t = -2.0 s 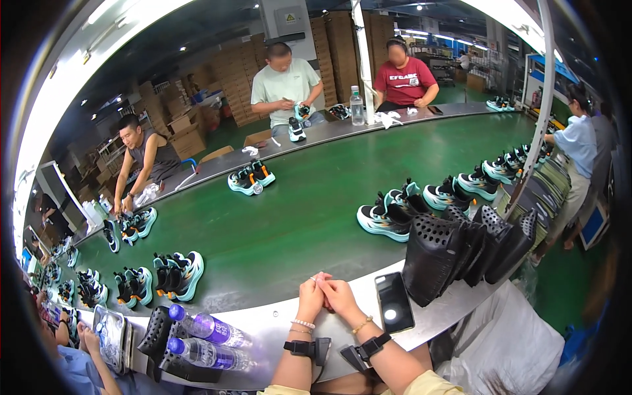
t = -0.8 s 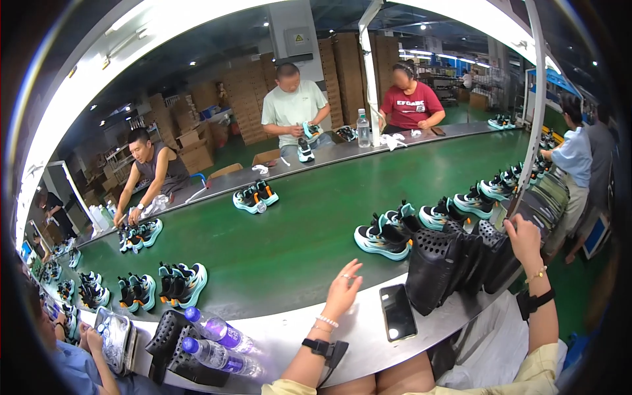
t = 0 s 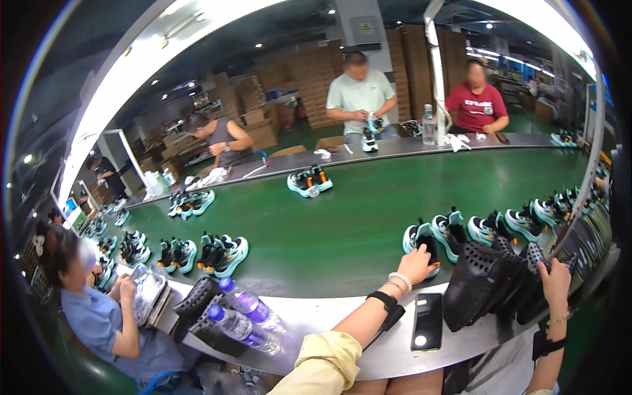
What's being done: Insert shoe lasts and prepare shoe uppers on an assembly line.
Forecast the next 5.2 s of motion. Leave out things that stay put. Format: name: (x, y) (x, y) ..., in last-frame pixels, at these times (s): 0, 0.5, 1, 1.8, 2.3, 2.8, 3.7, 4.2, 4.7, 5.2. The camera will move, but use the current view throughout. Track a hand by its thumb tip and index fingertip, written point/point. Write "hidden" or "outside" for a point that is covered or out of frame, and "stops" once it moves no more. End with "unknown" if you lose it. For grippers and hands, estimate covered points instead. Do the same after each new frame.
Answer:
black and mint sneaker: (423, 246) (386, 261) (383, 255) (373, 255) (359, 250) (362, 264) (339, 264) stops
black and mint sneaker: (449, 234) (449, 234) (449, 234) (449, 234) (449, 234) (449, 234) (424, 240) (398, 262) (368, 260) (368, 260)
black perforated shoe last: (538, 269) (550, 255) (392, 266) (381, 259) hidden hidden hidden hidden hidden hidden
black perforated shoe last: hidden hidden hidden hidden (550, 281) (550, 281) (567, 274) (471, 283) (388, 296) (411, 276)
left hand: (436, 265)/(427, 260) (387, 282)/(389, 271) (387, 286)/(384, 272) (376, 288)/(373, 276) (363, 280)/(358, 267) (367, 263)/(357, 241) (427, 265)/(429, 244) (399, 276)/(399, 253) (374, 315)/(372, 288) (376, 270)/(379, 260)
right hand: (543, 264)/(554, 270) (557, 254)/(567, 264) (392, 263)/(415, 268) (377, 261)/(380, 266) (346, 280)/(357, 277) (575, 239)/(585, 238) (583, 248)/(582, 247) (486, 261)/(495, 234) (398, 284)/(417, 281) (407, 285)/(417, 283)

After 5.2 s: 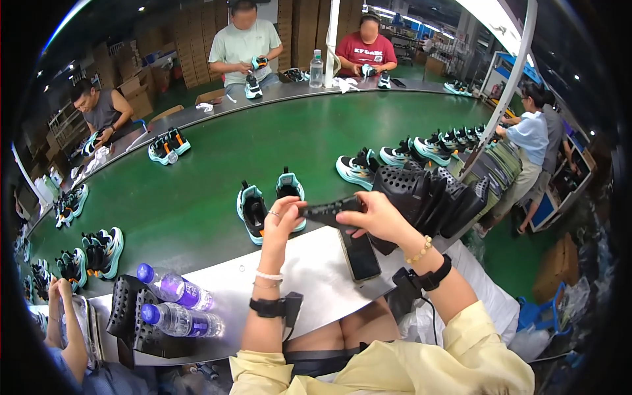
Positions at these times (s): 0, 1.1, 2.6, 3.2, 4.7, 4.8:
black and mint sneaker: (290, 195) (274, 194) (271, 206) (268, 203) (248, 209) (248, 209)
black and mint sneaker: (358, 170) (358, 170) (358, 170) (358, 170) (326, 184) (328, 187)
black perforated shoe last: (331, 210) (283, 195) hidden hidden hidden hidden
left hand: (298, 209)/(298, 198) (292, 227)/(284, 213) (277, 203)/(257, 181) (271, 211)/(253, 188) (346, 198)/(339, 186) (344, 201)/(335, 195)
right hand: (339, 217)/(345, 213) (282, 199)/(282, 201) (279, 221)/(277, 219) (276, 229)/(274, 223) (447, 183)/(460, 189) (450, 187)/(462, 194)

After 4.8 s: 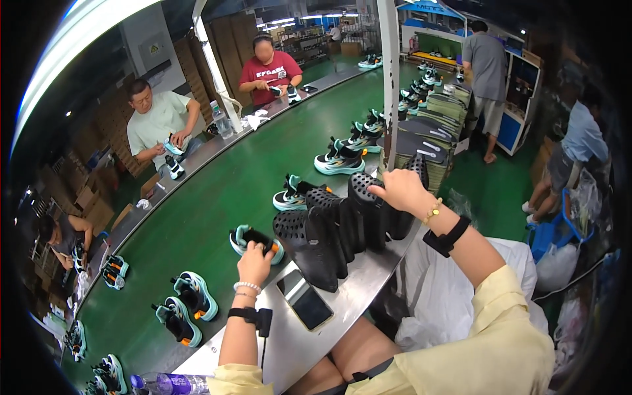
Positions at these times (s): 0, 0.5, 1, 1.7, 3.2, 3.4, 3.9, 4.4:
black and mint sneaker: (257, 243) (231, 270) (227, 279) (211, 271) (220, 274) (228, 267) (213, 282) (213, 282)
black perforated shoe last: (397, 207) (376, 166) (225, 284) hidden hidden hidden hidden hidden
left hand: (273, 252)/(264, 249) (225, 270)/(220, 259) (212, 261)/(214, 271) (209, 270)/(213, 282) (217, 275)/(203, 256) (209, 256)/(191, 242) unknown
right hand: (370, 190)/(391, 187) (376, 171)/(401, 167) (222, 282)/(243, 272) (216, 275)/(221, 277) (226, 314)/(228, 308) (251, 336)/(252, 327) (305, 340)/(303, 339) (326, 339)/(323, 336)

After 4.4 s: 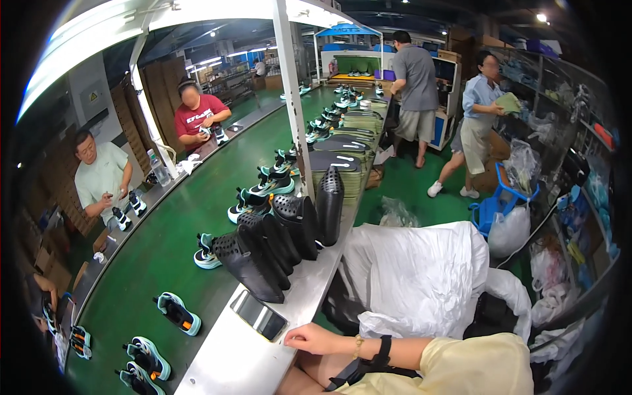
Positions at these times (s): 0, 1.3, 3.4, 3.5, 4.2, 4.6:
black and mint sneaker: (208, 253) (208, 253) (196, 299) (194, 298) (185, 303) (185, 303)
black perforated shoe last: hidden hidden (250, 257) (244, 273) (184, 343) (197, 332)
left hand: outside outside/(401, 370) (208, 301)/(202, 300) (210, 298)/(206, 294) (181, 353)/(151, 337) (185, 339)/(166, 324)
right hand: (288, 343)/(285, 342) (299, 344)/(301, 343) (246, 245)/(245, 213) (233, 275)/(226, 241) (198, 347)/(204, 322) (200, 338)/(215, 329)

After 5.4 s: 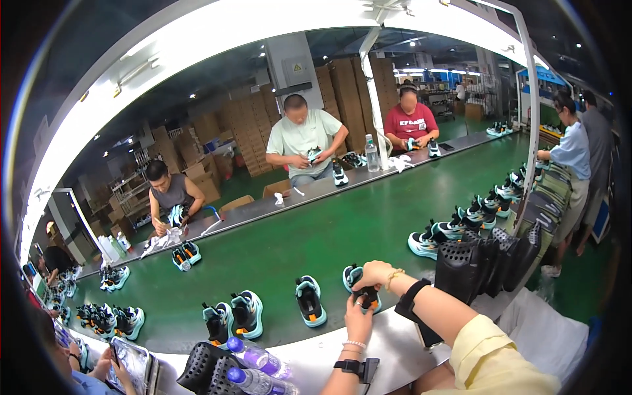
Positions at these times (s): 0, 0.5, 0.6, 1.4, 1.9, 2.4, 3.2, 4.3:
black and mint sneaker: (360, 286) (353, 285) (352, 283) (350, 287) (350, 289) (347, 288) hidden hidden
black and mint sneaker: (427, 243) (427, 243) (427, 243) (427, 243) (427, 243) (427, 243) (427, 243) (373, 282)
black perforated shoe last: hidden hidden hidden hidden hidden hidden (517, 262) (442, 249)
left hand: (372, 307)/(365, 297) (371, 308)/(362, 298) (369, 308)/(360, 299) (349, 287)/(326, 270) (353, 292)/(335, 279) (350, 298)/(333, 272) (412, 271)/(411, 257) (377, 295)/(375, 289)
right hand: (355, 290)/(371, 285) (357, 288)/(359, 286) (355, 289)/(357, 287) (354, 308)/(358, 303) (347, 318)/(352, 306) (348, 321)/(352, 309) (507, 242)/(518, 244) (455, 263)/(469, 253)

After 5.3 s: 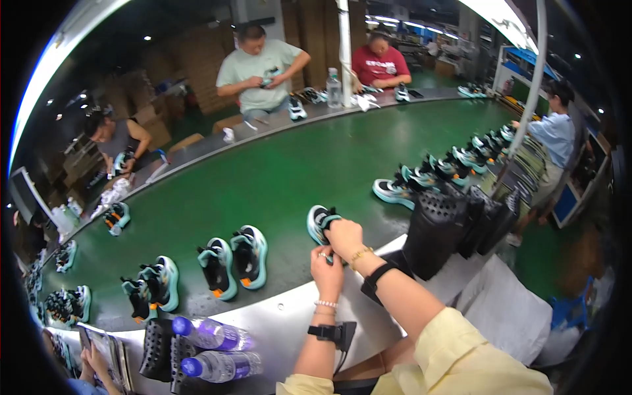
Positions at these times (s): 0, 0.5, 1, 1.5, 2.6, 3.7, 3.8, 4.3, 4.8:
black and mint sneaker: (323, 226) (327, 232) (317, 234) (323, 239) (312, 237) (299, 238) stops
black and mint sneaker: (394, 193) (394, 193) (394, 193) (394, 193) (394, 193) (333, 236) (351, 234) (346, 245) (346, 245)
black perforated shoe last: hidden hidden hidden hidden (513, 225) (543, 184) (512, 221) (389, 261) (356, 255)
left hand: (334, 253)/(331, 248) (324, 213)/(320, 222) (308, 224)/(303, 231) (320, 241)/(305, 224) (308, 242)/(292, 219) (339, 258)/(339, 247) (372, 253)/(369, 244) (370, 283)/(384, 272) (356, 273)/(362, 269)
right hand: (327, 231)/(334, 233) (333, 238)/(336, 239) (314, 245)/(318, 243) (313, 280)/(324, 265) (523, 195)/(526, 187) (538, 186)/(547, 161) (520, 241)/(536, 197) (394, 307)/(410, 258) (370, 274)/(382, 250)

